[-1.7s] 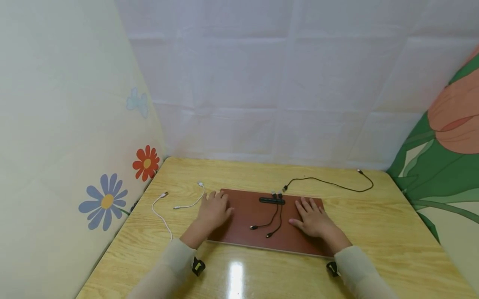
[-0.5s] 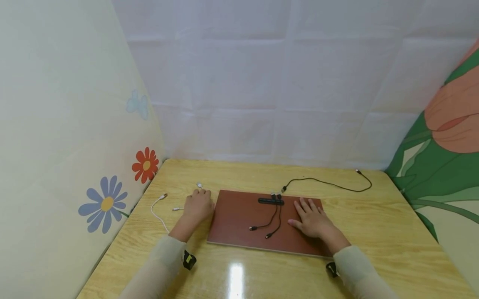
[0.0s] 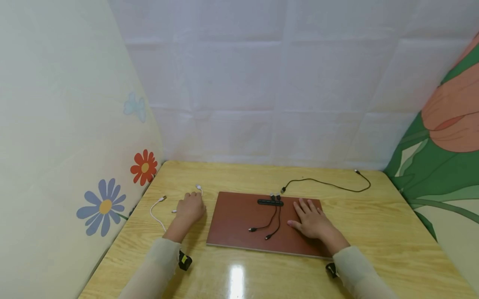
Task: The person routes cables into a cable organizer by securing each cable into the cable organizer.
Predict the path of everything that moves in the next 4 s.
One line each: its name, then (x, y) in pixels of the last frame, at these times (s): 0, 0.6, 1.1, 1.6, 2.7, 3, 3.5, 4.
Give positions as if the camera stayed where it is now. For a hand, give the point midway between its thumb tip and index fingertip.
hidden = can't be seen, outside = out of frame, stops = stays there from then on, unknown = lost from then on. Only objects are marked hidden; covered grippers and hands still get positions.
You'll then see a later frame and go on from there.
short white cable: (201, 189) (201, 189) (202, 195) (201, 196) (201, 195) (202, 194) (206, 191) (216, 186)
left hand: (201, 203) (196, 205) (194, 207) (192, 206) (193, 205) (194, 202) (202, 195) (212, 193)

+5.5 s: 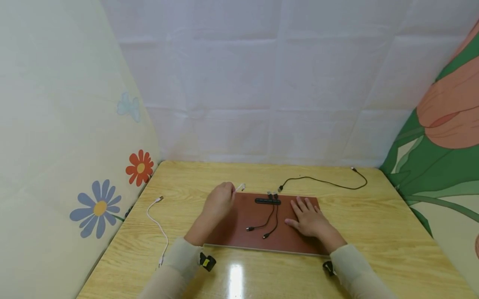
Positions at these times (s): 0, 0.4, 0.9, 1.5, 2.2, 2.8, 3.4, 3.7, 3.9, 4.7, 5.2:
short white cable: (237, 190) (242, 189) (249, 191) (258, 192) (264, 201) (266, 204) (267, 203) (266, 204) stops
left hand: (234, 195) (240, 195) (247, 196) (256, 198) (260, 210) (264, 212) (264, 215) (263, 215) (264, 214) (267, 217) (262, 219)

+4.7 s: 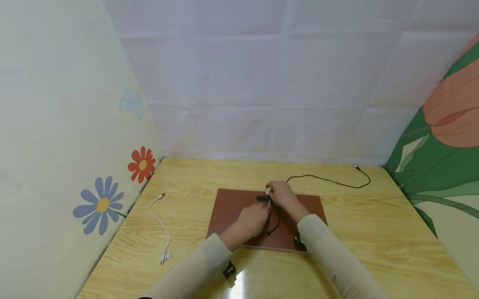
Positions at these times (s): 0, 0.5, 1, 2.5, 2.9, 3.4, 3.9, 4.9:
short white cable: (269, 204) (268, 205) (267, 207) (259, 213) stops
left hand: (269, 215) (264, 218) (261, 219) (227, 213) (219, 215) (201, 215) (182, 207) (162, 200)
right hand: (269, 191) (270, 193) (272, 198) (293, 210) unknown

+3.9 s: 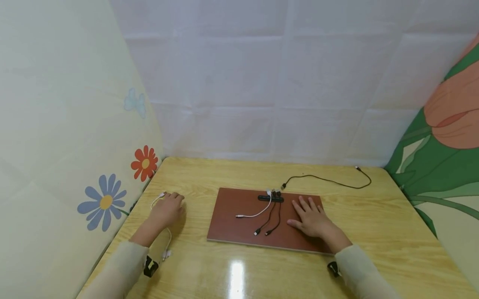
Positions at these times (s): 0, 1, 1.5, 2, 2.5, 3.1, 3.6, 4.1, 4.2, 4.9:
longer white cable: (168, 230) (162, 219) (165, 218) (172, 216) (192, 178) (215, 177) (233, 177) (244, 180) (247, 180) (218, 203)
left hand: (183, 205) (164, 199) (164, 195) (176, 185) (196, 182) (217, 181) (235, 182) (246, 183) (249, 184) (259, 192)
right hand: (293, 213) (293, 212) (293, 212) (293, 213) (293, 212) (288, 202) (267, 192) (256, 186) (255, 186) (263, 184)

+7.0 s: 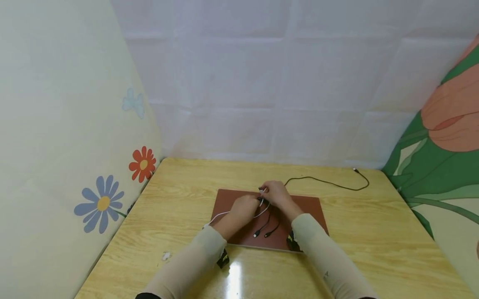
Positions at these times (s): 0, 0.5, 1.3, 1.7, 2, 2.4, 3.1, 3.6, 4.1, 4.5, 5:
longer white cable: (226, 213) (228, 212) (225, 212) (224, 211) (224, 212) (224, 214) (240, 204) stops
left hand: (258, 211) (257, 212) (258, 214) (258, 214) (258, 214) (257, 214) (252, 210) (243, 209) stops
right hand: (263, 194) (263, 194) (266, 194) (266, 195) (266, 196) (265, 196) (271, 189) (296, 182) (288, 186) (283, 189) (287, 191)

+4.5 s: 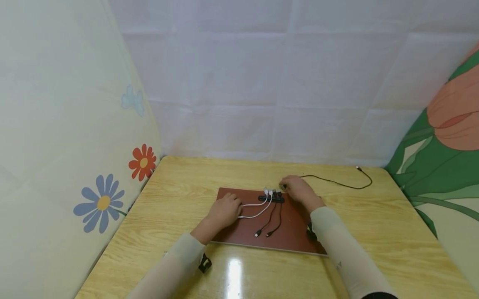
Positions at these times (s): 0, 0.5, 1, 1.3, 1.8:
long black cable: (336, 183) (338, 186) (333, 180) (274, 143) hidden
left hand: (243, 208) (243, 207) (243, 205) (250, 183) unknown
right hand: (285, 188) (288, 190) (284, 157) (271, 143) unknown

